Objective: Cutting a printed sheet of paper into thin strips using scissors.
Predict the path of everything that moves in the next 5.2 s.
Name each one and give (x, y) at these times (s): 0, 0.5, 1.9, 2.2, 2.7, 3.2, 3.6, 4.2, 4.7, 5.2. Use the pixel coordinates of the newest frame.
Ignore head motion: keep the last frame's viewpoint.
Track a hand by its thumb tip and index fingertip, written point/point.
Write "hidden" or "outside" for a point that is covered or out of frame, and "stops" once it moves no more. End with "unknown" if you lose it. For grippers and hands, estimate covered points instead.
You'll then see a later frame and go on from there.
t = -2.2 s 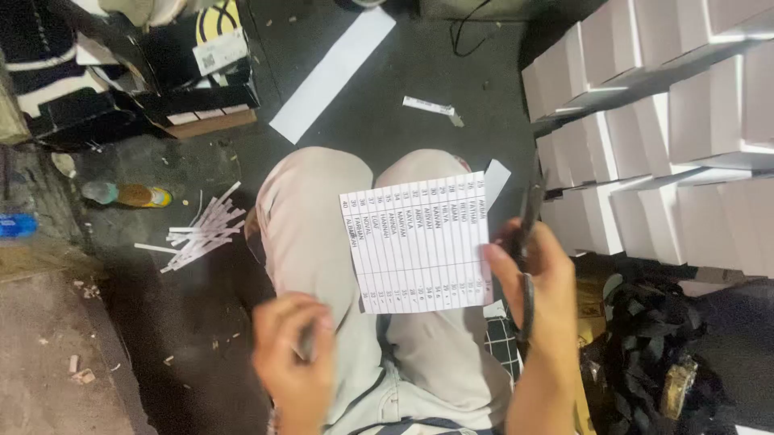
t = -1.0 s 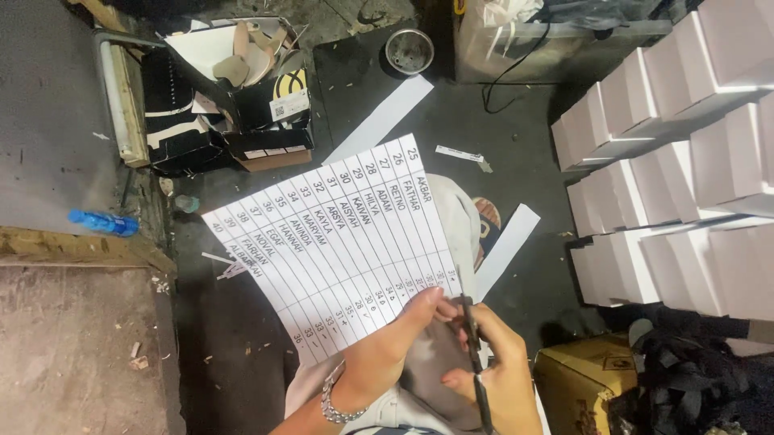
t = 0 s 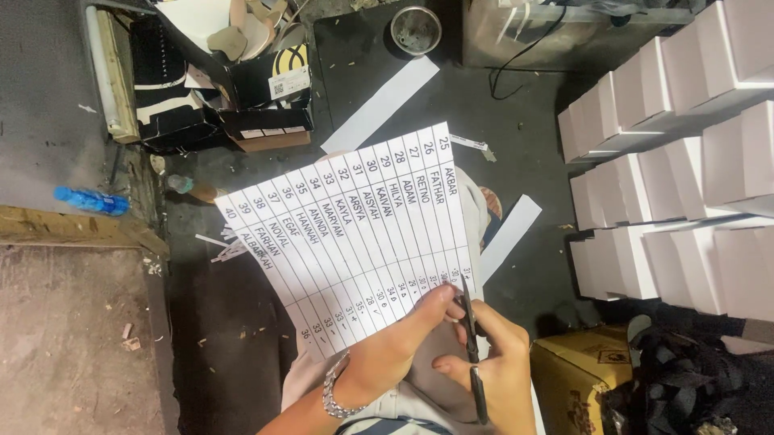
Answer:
printed name list sheet: (357, 236) (358, 228) (377, 247) (383, 257) (386, 259) (393, 257) (401, 264) (400, 262) (410, 269) (407, 266)
black scissors: (470, 332) (466, 327) (472, 322) (475, 326) (478, 321) (481, 318) (487, 311) (487, 309) (494, 303) (492, 300)
left hand: (451, 291)/(465, 315) (446, 284)/(453, 303) (452, 286)/(462, 336) (454, 295)/(460, 325) (458, 299)/(462, 334) (459, 297)/(459, 331) (464, 305)/(463, 334) (463, 301)/(459, 258) (468, 308)/(461, 266) (469, 309)/(462, 277)
right hand: (435, 362)/(460, 339) (425, 354)/(456, 339) (437, 359)/(463, 345) (448, 368)/(457, 335) (438, 349)/(465, 340) (446, 353)/(451, 306) (453, 347)/(461, 312) (452, 342)/(458, 305) (461, 335)/(461, 294) (454, 328)/(466, 303)

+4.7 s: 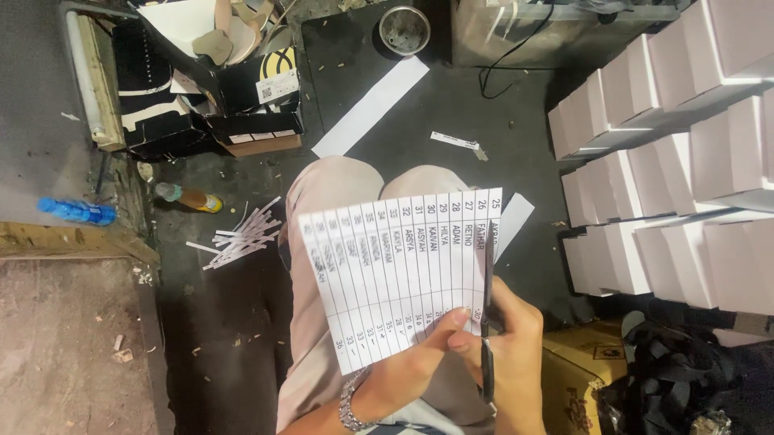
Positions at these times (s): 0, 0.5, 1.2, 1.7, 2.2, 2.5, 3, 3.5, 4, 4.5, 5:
printed name list sheet: (402, 274) (400, 272) (405, 274) (394, 264) (402, 260) (404, 260) (408, 257) (390, 235) (384, 222) stops
black scissors: (487, 307) (485, 304) (487, 296) (480, 292) (480, 285) (482, 280) (483, 274) (501, 278) (506, 313) (402, 353) (370, 355)
thin paper name strip: hidden hidden hidden hidden hidden hidden hidden (480, 212) (477, 249) (357, 317) (300, 320)
left hand: (461, 312)/(453, 270) (463, 313)/(454, 281) (461, 314)/(456, 296) (455, 305)/(450, 306) (459, 297)/(452, 328) (459, 299)/(447, 315) (459, 296)/(456, 321) (439, 276)/(437, 290) (428, 338)/(421, 355) (365, 331)/(362, 342) (291, 320)/(290, 312)
right hand: (455, 342)/(454, 297) (447, 334)/(459, 306) (440, 310)/(481, 316) (441, 306)/(504, 218) (440, 294)/(468, 286) (450, 302)/(467, 286) (446, 288)/(480, 291) (486, 301)/(470, 286) (507, 335)/(479, 315) (399, 395)/(392, 373) (347, 392)/(357, 371)

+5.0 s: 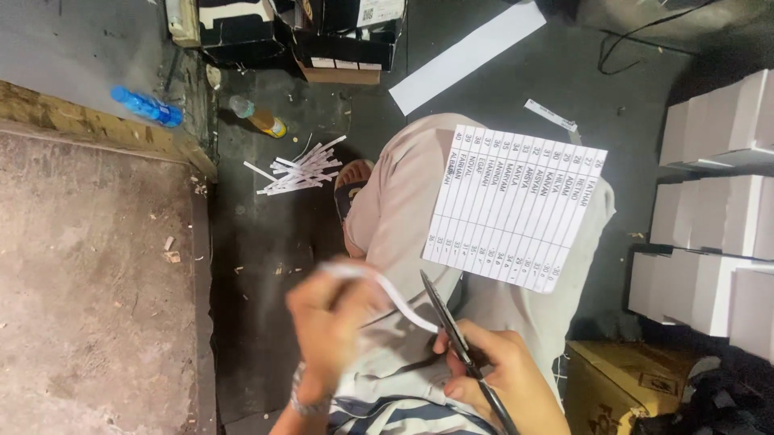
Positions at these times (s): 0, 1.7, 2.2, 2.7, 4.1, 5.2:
printed name list sheet: (514, 208) (547, 220) (536, 253) (543, 266) (509, 239) (515, 237)
black scissors: (461, 348) (746, 336) (686, 355) (656, 390) (594, 394) (586, 380)
left hand: (379, 287)/(380, 279) (464, 248)/(470, 241) (589, 328)/(587, 335) (608, 345)/(609, 340) (584, 330)/(580, 330) (585, 325)/(581, 327)
right hand: (439, 384)/(437, 356) (689, 319)/(709, 315) (633, 345)/(646, 313) (623, 376)/(625, 353) (572, 423)/(552, 349) (555, 392)/(551, 364)

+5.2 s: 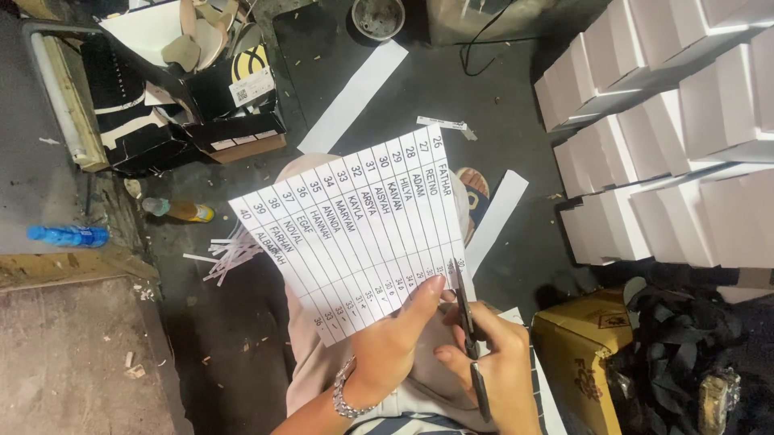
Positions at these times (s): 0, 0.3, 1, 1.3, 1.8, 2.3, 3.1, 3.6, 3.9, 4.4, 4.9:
printed name list sheet: (359, 232) (359, 226) (376, 246) (377, 243) (379, 240) (392, 255) (396, 250) (399, 257) (401, 260) (403, 255) (411, 259)
black scissors: (468, 330) (463, 329) (473, 331) (474, 325) (472, 318) (479, 320) (481, 308) (483, 307) (484, 302) (484, 298) (491, 291)
left hand: (437, 283)/(441, 286) (430, 277)/(429, 273) (447, 289)/(459, 310) (445, 287)/(451, 294) (443, 281)/(446, 289) (455, 296)/(465, 307) (455, 294)/(460, 294) (458, 299)/(466, 315) (459, 299)/(466, 318) (460, 297)/(463, 314) (461, 298)/(452, 270)
right hand: (436, 349)/(447, 329) (431, 345)/(449, 335) (443, 363)/(457, 329) (442, 354)/(454, 324) (438, 349)/(460, 331) (446, 351)/(457, 303) (442, 338)/(467, 326) (442, 343)/(469, 321) (444, 332)/(469, 309) (444, 326)/(467, 310) (456, 323)/(475, 297)

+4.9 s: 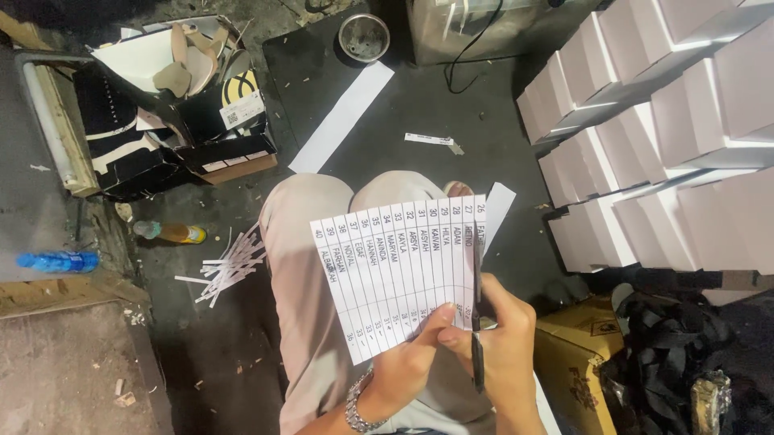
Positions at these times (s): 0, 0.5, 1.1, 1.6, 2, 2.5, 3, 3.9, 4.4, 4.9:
printed name list sheet: (399, 273) (397, 269) (391, 271) (392, 266) (388, 264) (389, 263) (386, 260) (387, 259) (341, 246) (343, 246)
black scissors: (476, 302) (474, 298) (472, 294) (471, 292) (469, 287) (469, 285) (464, 280) (463, 275) (483, 270) (430, 359)
thin paper name strip: hidden hidden hidden hidden hidden hidden hidden hidden (474, 207) (385, 312)
left hand: (449, 310)/(439, 283) (447, 308)/(439, 283) (444, 307)/(441, 295) (441, 299)/(433, 277) (440, 300)/(426, 278) (438, 300)/(433, 285) (435, 297)/(430, 284) (435, 299)/(439, 296) (390, 282)/(376, 262) (379, 366)/(386, 333)
right hand: (442, 335)/(462, 308) (438, 328)/(463, 313) (436, 324)/(497, 225) (431, 308)/(469, 256) (429, 309)/(465, 264) (434, 305)/(458, 268) (434, 303)/(454, 267) (427, 301)/(455, 266) (471, 296)/(471, 272) (430, 414)/(420, 371)

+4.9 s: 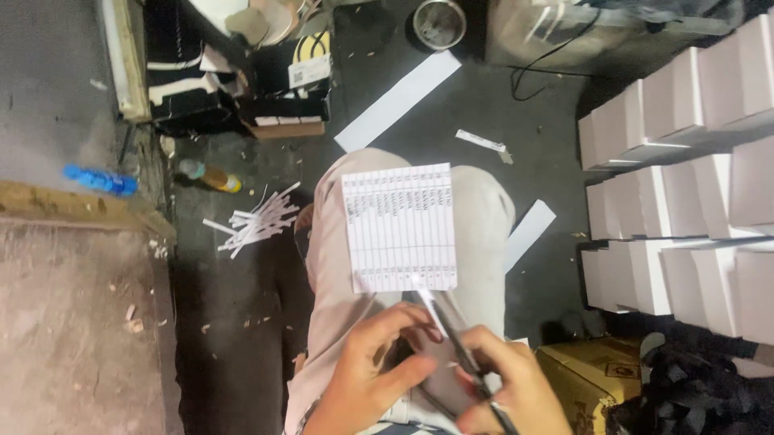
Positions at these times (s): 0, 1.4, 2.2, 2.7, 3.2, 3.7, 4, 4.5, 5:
printed name list sheet: (400, 228) (400, 228) (401, 249) (417, 280) (359, 261) (384, 258) (413, 241) (386, 254) (376, 249)
black scissors: (468, 361) (424, 349) (557, 279) (533, 282) (514, 328) (507, 311) (503, 318) (505, 338) (482, 373)
thin paper name strip: (429, 304) (251, 242) hidden hidden hidden hidden hidden hidden hidden
left hand: (434, 358)/(439, 327) (242, 254)/(248, 248) (373, 260)/(364, 250) (442, 353)/(428, 293) (446, 310)/(459, 333) (457, 312)/(451, 290) (455, 311)/(447, 306) (440, 301)/(443, 304) (446, 316)/(426, 293)
right hand: (462, 416)/(455, 371) (410, 384)/(407, 348) (505, 287)/(513, 263) (483, 277)/(495, 268) (475, 318)/(479, 295) (473, 309)/(469, 313) (472, 309)/(466, 325) (474, 352)/(471, 331) (451, 398)/(456, 344)

